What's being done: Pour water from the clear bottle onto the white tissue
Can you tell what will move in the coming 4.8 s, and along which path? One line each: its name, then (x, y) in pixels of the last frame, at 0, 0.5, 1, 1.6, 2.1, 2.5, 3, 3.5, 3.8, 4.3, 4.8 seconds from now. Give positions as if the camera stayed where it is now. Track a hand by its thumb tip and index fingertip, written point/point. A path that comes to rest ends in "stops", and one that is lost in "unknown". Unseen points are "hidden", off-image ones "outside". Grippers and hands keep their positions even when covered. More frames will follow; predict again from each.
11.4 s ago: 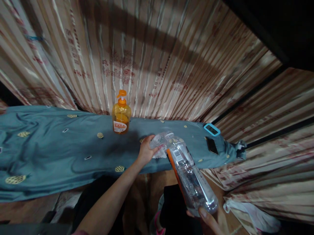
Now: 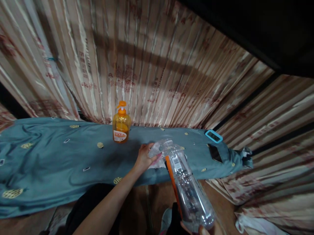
left hand: (157, 155)/(156, 146) (157, 158)/(155, 145) (144, 142)/(141, 145) (157, 158)/(152, 144) (156, 157)/(153, 145) stops

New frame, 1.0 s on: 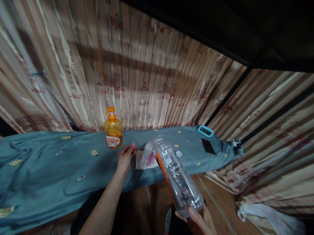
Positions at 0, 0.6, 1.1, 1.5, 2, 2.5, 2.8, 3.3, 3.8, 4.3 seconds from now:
left hand: (136, 143)/(134, 148) (152, 158)/(145, 145) (151, 157)/(147, 147) stops

